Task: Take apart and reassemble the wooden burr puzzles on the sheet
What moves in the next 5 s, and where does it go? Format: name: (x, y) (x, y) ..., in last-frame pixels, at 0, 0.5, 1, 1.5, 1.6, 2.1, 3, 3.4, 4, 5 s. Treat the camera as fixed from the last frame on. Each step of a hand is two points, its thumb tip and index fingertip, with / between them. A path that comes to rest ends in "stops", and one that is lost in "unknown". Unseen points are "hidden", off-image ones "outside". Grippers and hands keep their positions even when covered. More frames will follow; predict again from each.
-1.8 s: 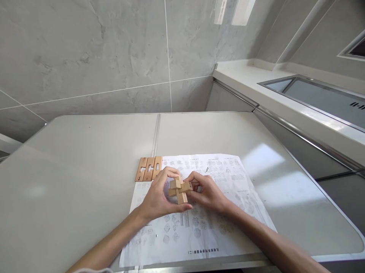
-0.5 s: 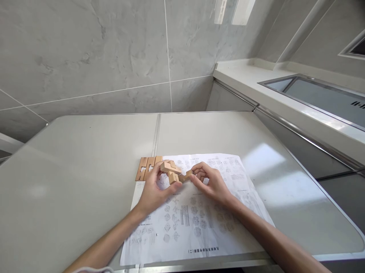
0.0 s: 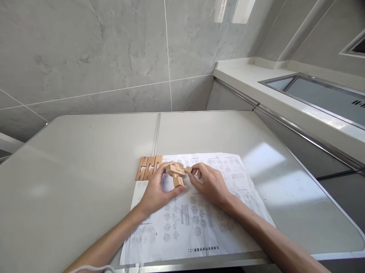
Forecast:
pale wooden bar with wide notch: (176, 180) (179, 184) (179, 185) (179, 188) (177, 185) (174, 175) (170, 182) (166, 187) (138, 202) (136, 199)
pale notched wooden bar: (181, 180) (184, 185) (184, 187) (183, 189) (181, 186) (182, 172) (175, 179) (172, 184) (146, 198) (145, 196)
pale notched wooden crossbar: (177, 171) (180, 174) (179, 175) (179, 177) (179, 176) (187, 161) (180, 177) (179, 182) (153, 193) (152, 193)
left hand: (186, 186)/(178, 166) (190, 192)/(183, 168) (189, 196)/(184, 171) (189, 197)/(184, 172) (187, 193)/(182, 170) (183, 183)/(174, 166) (183, 186)/(181, 168) (181, 190)/(181, 173) (155, 199)/(153, 181) (124, 158)/(126, 158)
right hand: (191, 173)/(193, 174) (191, 178)/(190, 177) (187, 179)/(185, 180) (187, 181)/(184, 183) (187, 180)/(183, 182) (192, 168)/(192, 171) (185, 178)/(186, 182) (186, 178)/(184, 184) (186, 178)/(185, 185) (189, 178)/(184, 182)

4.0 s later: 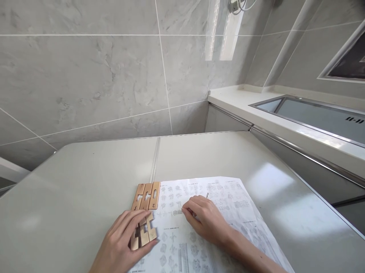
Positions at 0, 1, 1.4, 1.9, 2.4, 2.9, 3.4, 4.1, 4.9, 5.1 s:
left hand: (153, 235)/(152, 213) (124, 186)/(127, 186) (122, 195)/(121, 197) (122, 195)/(122, 198) (123, 195)/(122, 198) (122, 195)/(122, 198) (122, 195)/(122, 198) (124, 195)/(124, 199) (152, 201)/(159, 188) (152, 200)/(161, 191)
right hand: (187, 208)/(186, 217) (190, 208)/(184, 213) (190, 209)/(183, 213) (190, 209)/(183, 214) (189, 209)/(183, 214) (189, 209)/(183, 214) (189, 209)/(183, 214) (192, 214)/(191, 220) (191, 210)/(192, 223) (191, 210)/(192, 222)

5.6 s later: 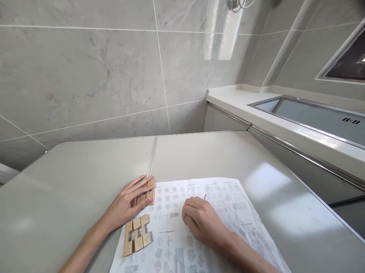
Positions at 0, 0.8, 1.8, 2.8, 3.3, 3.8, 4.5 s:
flat reddish wooden piece with side notch: (134, 201) (135, 195) (150, 203) (186, 181) (183, 179) (185, 181) (180, 187)
flat reddish wooden piece with side notch: (141, 196) (141, 195) (156, 206) (192, 193) (192, 193) (193, 193) (188, 202)
flat wooden piece with oval slot: (150, 191) (150, 191) (167, 199) (201, 197) (200, 198) (201, 197) (197, 204)
left hand: (150, 200)/(155, 186) (150, 201)/(153, 183) (166, 213)/(169, 184) (186, 202)/(181, 181) (182, 196)/(175, 184) (177, 192)/(180, 191) (180, 197)/(184, 197)
right hand: (189, 213)/(190, 226) (188, 210)/(189, 222) (186, 203)/(179, 200) (202, 175)/(182, 182) (202, 176)/(182, 182) (206, 174)/(189, 177) (198, 181)/(183, 183)

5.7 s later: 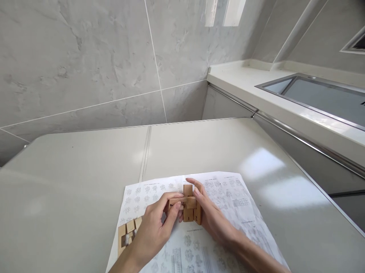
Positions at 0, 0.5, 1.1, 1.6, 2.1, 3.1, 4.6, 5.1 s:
flat reddish wooden piece with side notch: (181, 202) (181, 204) (175, 190) (181, 195) (181, 195) (182, 195) (181, 197) (180, 188)
flat reddish wooden piece with side notch: hidden (191, 209) (187, 189) (193, 194) (192, 193) (188, 195) (185, 199) (180, 190)
flat wooden piece with oval slot: hidden (199, 214) (208, 202) (209, 201) (208, 202) (203, 204) (200, 206) (208, 209)
left hand: (179, 203)/(184, 197) (180, 205)/(187, 199) (165, 190)/(173, 189) (172, 195)/(180, 193) (174, 194)/(182, 192) (175, 195)/(183, 191) (176, 197)/(185, 194) (173, 195)/(179, 193)

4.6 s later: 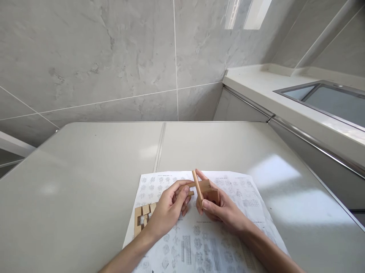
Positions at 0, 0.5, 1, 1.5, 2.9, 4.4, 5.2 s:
flat reddish wooden piece with side notch: (194, 187) (194, 178) (188, 180) (189, 181) (195, 193) (210, 164) (236, 169)
flat reddish wooden piece with side notch: (198, 189) (194, 180) (191, 178) (191, 177) (188, 183) (212, 170) (244, 172)
flat wooden piece with oval slot: (212, 197) (220, 200) (224, 195) (210, 182) (201, 181) (214, 169) (239, 165)
left hand: (190, 185)/(197, 184) (189, 183)/(192, 183) (188, 185)/(192, 191) (189, 185)/(194, 188) (196, 193)/(201, 201) (187, 184)/(189, 205) (168, 175)/(167, 186)
right hand: (200, 201)/(196, 171) (213, 177)/(200, 179) (225, 170)/(216, 188) (216, 176)/(213, 190) (209, 185)/(205, 185) (212, 180)/(212, 190) (236, 169)/(233, 174)

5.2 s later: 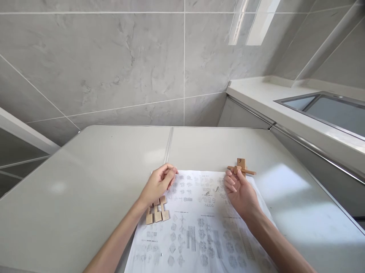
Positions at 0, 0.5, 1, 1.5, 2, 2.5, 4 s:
pale wooden bar with wide notch: (149, 216) (149, 216) (156, 205) (180, 198) (182, 193) (189, 202) (183, 188)
pale notched wooden bar: (157, 212) (157, 212) (165, 202) (191, 192) (189, 180) stops
pale notched wooden crossbar: (165, 209) (165, 209) (171, 199) (195, 194) (199, 193) (193, 198) (182, 182)
left hand: (177, 169)/(176, 179) (161, 227)/(159, 195) (173, 210)/(171, 189) (196, 209)/(194, 180) (189, 200)/(185, 178) (196, 208)/(192, 183) (190, 189)/(182, 173)
right hand: (237, 167)/(235, 172) (210, 180)/(211, 191) (202, 187)/(203, 196) (201, 192)/(201, 195) (199, 198)/(197, 194) (201, 196)/(197, 191) (195, 200)/(192, 195)

